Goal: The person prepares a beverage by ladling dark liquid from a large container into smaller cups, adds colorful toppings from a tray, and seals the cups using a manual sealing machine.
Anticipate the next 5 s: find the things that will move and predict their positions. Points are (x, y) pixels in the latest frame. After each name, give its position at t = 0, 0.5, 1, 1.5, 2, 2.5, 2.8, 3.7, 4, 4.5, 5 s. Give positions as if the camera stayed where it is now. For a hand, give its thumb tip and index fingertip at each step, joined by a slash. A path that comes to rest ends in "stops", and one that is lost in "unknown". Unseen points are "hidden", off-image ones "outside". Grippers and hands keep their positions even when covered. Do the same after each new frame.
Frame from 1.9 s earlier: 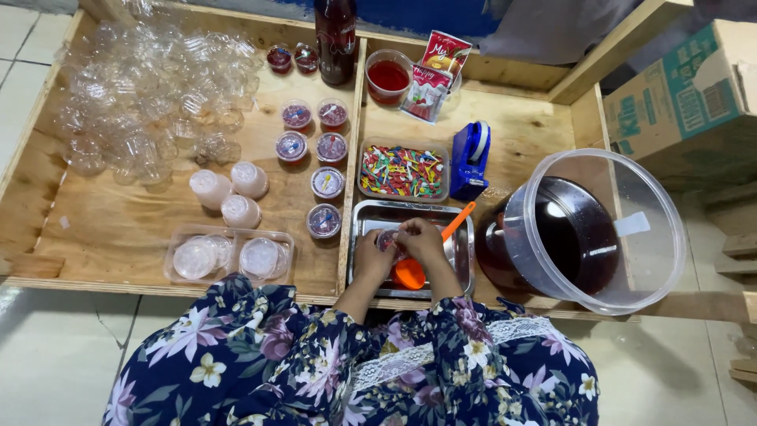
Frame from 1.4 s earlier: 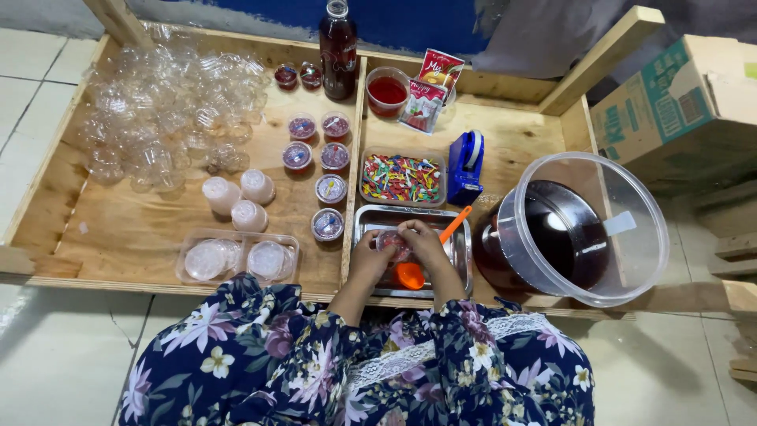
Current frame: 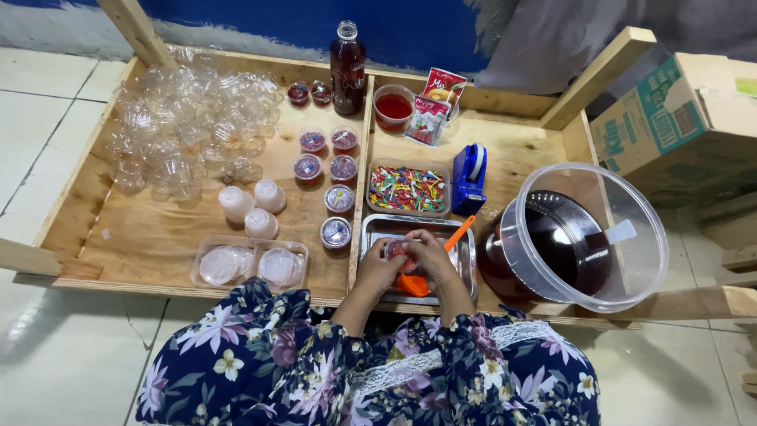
lidded cup of red drink: (399, 252) (397, 250) (394, 248) (400, 249) (396, 247) (400, 250) (400, 250) (400, 248) (400, 247) (395, 236) (358, 197)
left hand: (408, 258)/(400, 243) (398, 242)/(393, 239) (397, 242)/(391, 238) (408, 255)/(402, 240) (399, 243)/(391, 240) (406, 246)/(401, 240) (404, 254)/(398, 242) (404, 244)/(399, 238) (404, 251)/(397, 239) (397, 242)/(388, 228) (355, 198)/(348, 192)
right hand: (404, 245)/(404, 238) (397, 245)/(398, 232) (395, 255)/(394, 233) (404, 238)/(405, 232) (395, 253)/(394, 233) (403, 243)/(402, 233) (403, 241)/(404, 235) (403, 243)/(400, 230) (402, 241)/(401, 232) (401, 227)/(398, 223) (365, 189)/(365, 185)

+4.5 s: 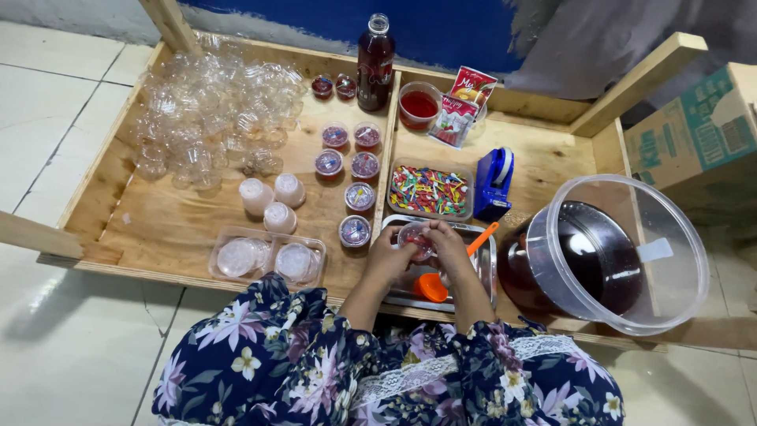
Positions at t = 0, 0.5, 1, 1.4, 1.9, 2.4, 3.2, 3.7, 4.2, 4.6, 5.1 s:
lidded cup of red drink: (415, 240) (378, 196) (362, 167) (363, 158) stops
small clear plastic cup: hidden hidden hidden hidden hidden hidden (280, 217) (318, 201) (405, 256) (421, 266) (412, 253)
orange plastic ladle: (462, 256) (462, 256) (462, 256) (462, 256) (462, 256) (462, 256) (462, 256) (462, 256) (454, 268) (447, 268) (456, 252)
left hand: (418, 247)/(409, 231) (377, 198)/(369, 192) (362, 171)/(353, 166) (364, 160)/(357, 157) (354, 158)/(341, 157) (284, 184)/(280, 184) (272, 198)/(267, 203) (315, 195)/(299, 190) (433, 263)/(409, 236) (435, 281)/(411, 245) (430, 265)/(400, 234)
right hand: (423, 231)/(420, 226) (386, 189)/(386, 185) (370, 159)/(369, 153) (368, 147)/(369, 141) (378, 141)/(376, 131) (317, 193)/(309, 185) (289, 226)/(285, 206) (335, 195)/(339, 183) (469, 236)/(468, 225) (469, 238)/(480, 217) (478, 213)/(478, 196)

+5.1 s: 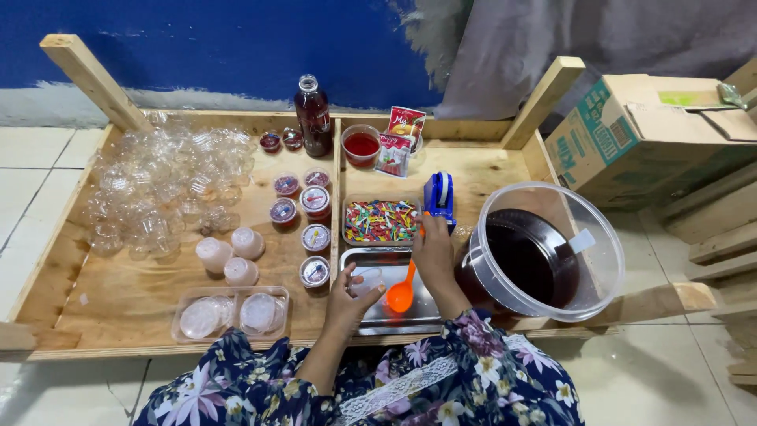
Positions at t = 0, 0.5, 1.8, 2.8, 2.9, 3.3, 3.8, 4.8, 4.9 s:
orange plastic ladle: (409, 275) (586, 214) (526, 241) (540, 261) (534, 266) (522, 233) (561, 233) (535, 270) (541, 267)
right hand: (419, 236)/(416, 220) (642, 219)/(730, 211) (565, 226)/(556, 220) (547, 249)/(539, 249) (543, 252)/(534, 251) (566, 223)/(556, 217) (584, 224)/(581, 220) (541, 252)/(538, 252) (550, 253)/(547, 251)

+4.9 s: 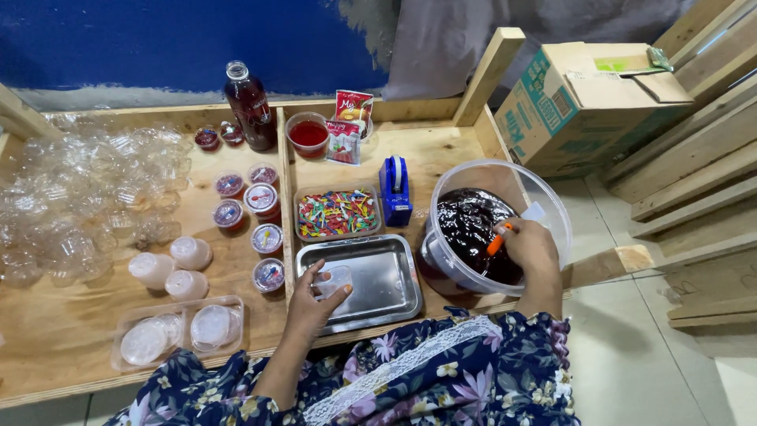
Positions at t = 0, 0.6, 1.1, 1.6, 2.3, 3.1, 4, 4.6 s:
orange plastic ladle: (496, 243) (497, 218) (472, 239) (485, 210) (498, 217) (473, 215) (504, 226) (471, 227)
right hand: (500, 230)/(498, 228) (502, 218)/(498, 210) (479, 225)/(471, 229) (527, 193)/(517, 197) (505, 217)/(492, 215) (498, 207)/(491, 203) (507, 229)/(497, 225) (487, 214)/(479, 212)

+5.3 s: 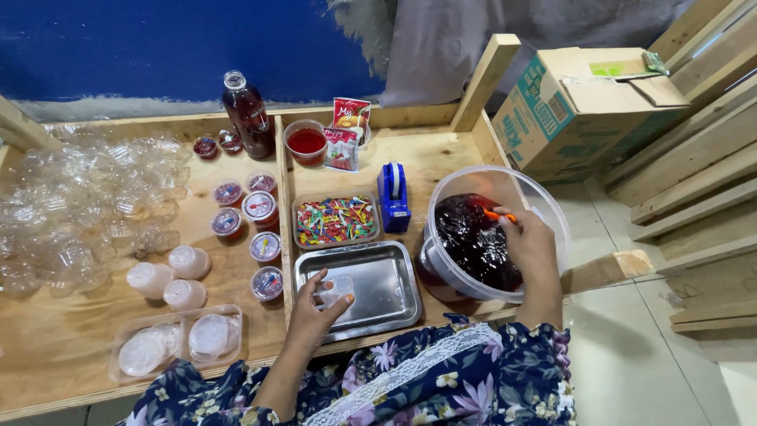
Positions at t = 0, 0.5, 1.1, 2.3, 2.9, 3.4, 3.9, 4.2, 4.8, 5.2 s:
small clear plastic cup: (337, 291) (337, 292) (335, 292) (336, 293) (337, 291) (336, 291) (336, 292) (337, 293) (324, 286) (318, 280)
orange plastic ladle: (493, 214) (486, 247) (483, 208) (469, 249) (496, 203) (530, 208) (508, 221) (533, 217) (484, 221) (397, 244)
left hand: (349, 298)/(327, 270) (349, 298)/(327, 270) (348, 298)/(326, 270) (349, 301)/(323, 274) (351, 302)/(324, 273) (349, 299)/(326, 270) (352, 303)/(325, 273) (352, 305)/(324, 272) (344, 297)/(315, 263) (337, 291)/(304, 254)
right hand: (504, 219)/(496, 209) (486, 236)/(482, 238) (514, 201)/(506, 198) (477, 236)/(470, 235) (531, 199)/(524, 194) (596, 209)/(582, 206) (551, 208)/(539, 210) (588, 214)/(574, 214) (566, 225)/(547, 226) (467, 236)/(453, 237)

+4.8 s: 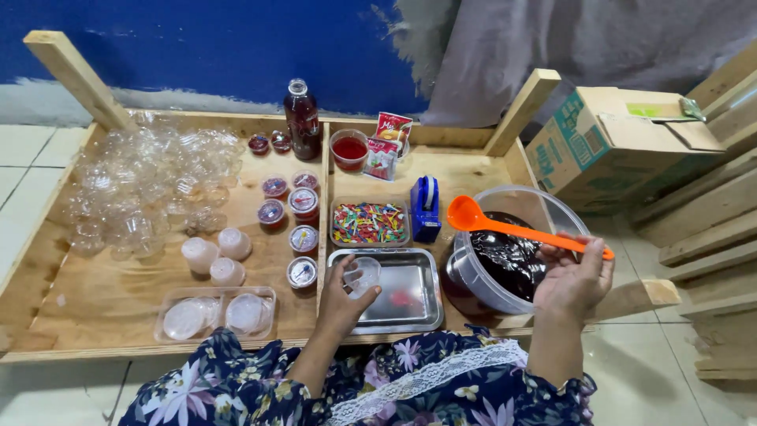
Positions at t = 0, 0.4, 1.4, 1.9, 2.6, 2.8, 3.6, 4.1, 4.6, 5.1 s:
orange plastic ladle: (520, 231) (440, 241) (538, 229) (532, 241) (499, 234) (453, 241) (475, 230) (538, 239) (535, 244) (543, 234)
right hand: (599, 241)/(580, 240) (506, 239)/(493, 240) (594, 243)/(583, 238) (577, 241)/(566, 241) (583, 247)/(562, 243) (528, 243)/(511, 240) (553, 248)/(533, 242) (583, 247)/(573, 244) (578, 246)/(568, 244) (616, 256)/(599, 251)

